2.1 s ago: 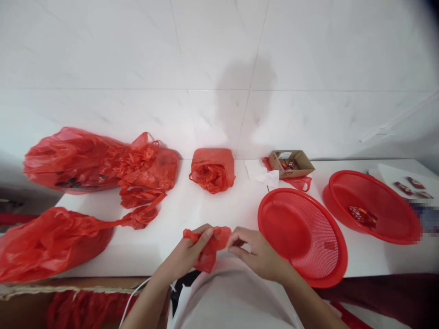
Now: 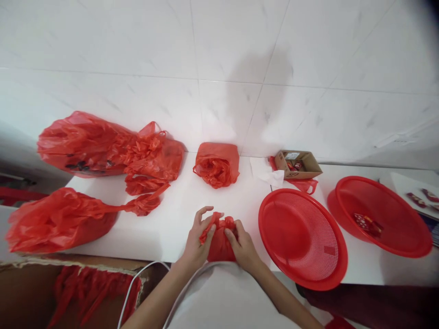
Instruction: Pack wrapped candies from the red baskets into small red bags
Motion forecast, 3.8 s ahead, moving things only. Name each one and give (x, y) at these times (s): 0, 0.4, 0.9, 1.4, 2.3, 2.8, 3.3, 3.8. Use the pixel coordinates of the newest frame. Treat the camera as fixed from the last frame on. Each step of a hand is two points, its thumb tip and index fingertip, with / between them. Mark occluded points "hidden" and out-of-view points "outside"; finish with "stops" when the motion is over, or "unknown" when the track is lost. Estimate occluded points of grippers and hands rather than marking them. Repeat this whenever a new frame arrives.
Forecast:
small red bag of candies: (221, 240) (227, 240) (226, 255) (221, 235) (215, 245) (206, 240) (144, 219) (143, 208)
left hand: (213, 225)/(222, 216) (211, 220)/(217, 214) (219, 240)/(223, 247) (194, 220)/(202, 222) (203, 250)/(211, 239) (200, 236)/(201, 241) (141, 216)/(144, 213) (132, 203)/(136, 198)
right hand: (228, 229)/(231, 234) (241, 212)/(249, 221) (237, 241)/(244, 246) (246, 219)/(253, 233) (218, 228)/(229, 239) (226, 221)/(229, 227) (227, 229)/(231, 237) (225, 229)/(229, 236)

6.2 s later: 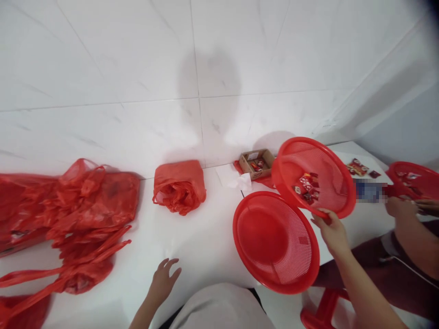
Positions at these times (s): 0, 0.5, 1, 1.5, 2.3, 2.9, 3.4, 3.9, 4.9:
red plastic mesh basket: (276, 241) (272, 247) (306, 222) (317, 209) stops
red plastic mesh basket: (314, 178) (274, 246) (309, 217) (255, 218) (260, 227) stops
bunch of empty red bags: (178, 196) (178, 196) (178, 196) (178, 196) (179, 214) (187, 243) (185, 223) (194, 226) (167, 216)
left hand: (176, 268)/(177, 262) (185, 266)/(186, 256) (187, 272)/(188, 262) (180, 255)/(182, 247) (166, 234)/(167, 233) (183, 271)/(185, 264) (164, 254)/(166, 250) (182, 239)/(179, 222) (164, 266)/(169, 259)
right hand: (312, 218)/(315, 214) (313, 306)/(307, 293) (314, 251)/(315, 247) (270, 271)/(268, 260) (248, 268)/(245, 259) (198, 245)/(194, 234) (207, 226)/(203, 221) (206, 242)/(202, 242) (176, 224)/(169, 224)

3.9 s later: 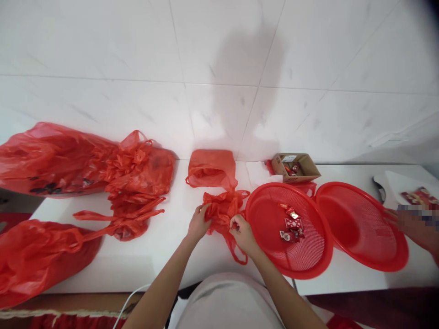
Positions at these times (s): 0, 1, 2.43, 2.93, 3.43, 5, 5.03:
bunch of empty red bags: (224, 212) (201, 197) (208, 191) stops
small red plastic bag: hidden (199, 255) (206, 202) (178, 221) (199, 184) (202, 196) (202, 196)
small red plastic bag: hidden (196, 267) (215, 200) (268, 227) (247, 233) (219, 248) (219, 249)
left hand: (211, 221)/(209, 205) (193, 240)/(196, 235) (214, 213)/(215, 209) (170, 221)/(170, 223) (218, 207)/(209, 191) (192, 253)/(192, 240) (195, 257)/(198, 241)
right hand: (236, 230)/(232, 229) (208, 206)/(203, 204) (215, 209)/(214, 203) (273, 221)/(270, 217) (256, 228)/(252, 216) (252, 246)/(244, 235) (249, 247)/(240, 236)

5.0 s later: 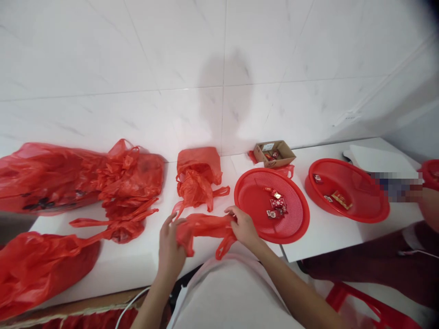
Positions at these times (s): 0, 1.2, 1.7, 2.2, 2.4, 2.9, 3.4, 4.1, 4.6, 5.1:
small red plastic bag: (206, 227) (215, 225) (214, 225) (216, 230) (220, 230) (223, 232) (221, 222) (223, 224) (224, 224) (221, 223)
handful of wrapped candies: (276, 195) (276, 195) (276, 195) (269, 190) (268, 188) (258, 188) (259, 192) (249, 195) (248, 193) (230, 205)
left hand: (186, 235)/(188, 222) (195, 231)/(204, 223) (182, 235)/(189, 228) (198, 227)/(198, 219) (200, 224)/(200, 218) (205, 225)/(204, 219) (203, 217)/(204, 214) (205, 220)/(206, 218) (205, 220)/(206, 219) (207, 225)/(206, 215)
right hand: (233, 222)/(225, 214) (230, 234)/(219, 232) (254, 206)/(250, 197) (265, 189)/(265, 188) (265, 187)/(265, 188) (258, 189)/(261, 184) (256, 189)/(257, 186) (245, 198)/(246, 192) (245, 194)/(245, 190) (228, 207)/(225, 206)

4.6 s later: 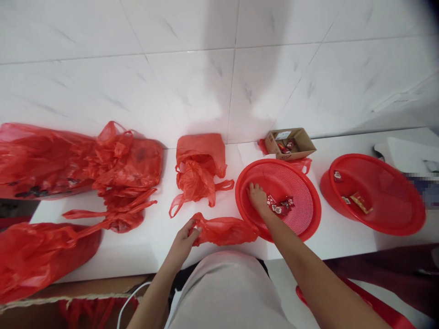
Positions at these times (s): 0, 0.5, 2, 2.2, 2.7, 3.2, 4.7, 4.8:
small red plastic bag: (224, 230) (220, 230) (204, 239) (203, 237) (205, 235) hidden (200, 236) (200, 236)
handful of wrapped candies: (254, 189) (231, 208) (205, 249) stops
handful of red and white wrapped candies: (276, 206) (276, 206) (276, 206) (276, 206) (264, 207) (225, 233) (203, 234) (203, 234)
dark red wrapped candy: (289, 201) (289, 201) (289, 201) (289, 201) (289, 201) (289, 201) (263, 206) (254, 206)
left hand: (203, 226)/(204, 221) (205, 232)/(205, 216) (195, 247)/(195, 220) (196, 246)/(194, 220) (199, 244)/(195, 218) unknown
right hand: (249, 190)/(250, 185) (230, 210)/(227, 207) (216, 215)/(210, 214) (246, 202)/(246, 195) (257, 204)/(261, 201) (218, 228)/(218, 226) (258, 198)/(258, 198) (251, 199)/(249, 198)

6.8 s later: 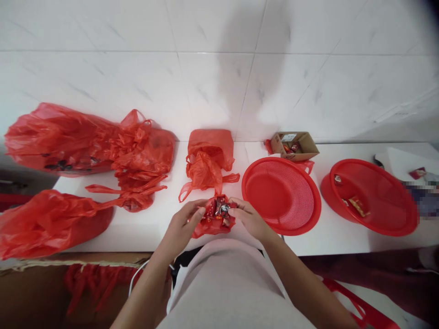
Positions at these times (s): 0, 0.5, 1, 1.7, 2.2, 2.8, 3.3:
handful of red and white wrapped candies: (221, 209) (225, 214) (227, 216) (226, 215) (214, 214) (211, 214) (221, 217)
left hand: (205, 211)/(209, 204) (223, 219)/(223, 218) (222, 218)/(225, 230) (220, 216)/(222, 231) (200, 216)/(196, 208) (193, 226)/(190, 231) (187, 211)/(189, 214)
right hand: (228, 210)/(227, 214) (232, 208)/(230, 228) (235, 206)/(227, 223) (233, 204)/(225, 223) (218, 214)/(220, 215) (228, 215)/(230, 218) (242, 202)/(235, 201)

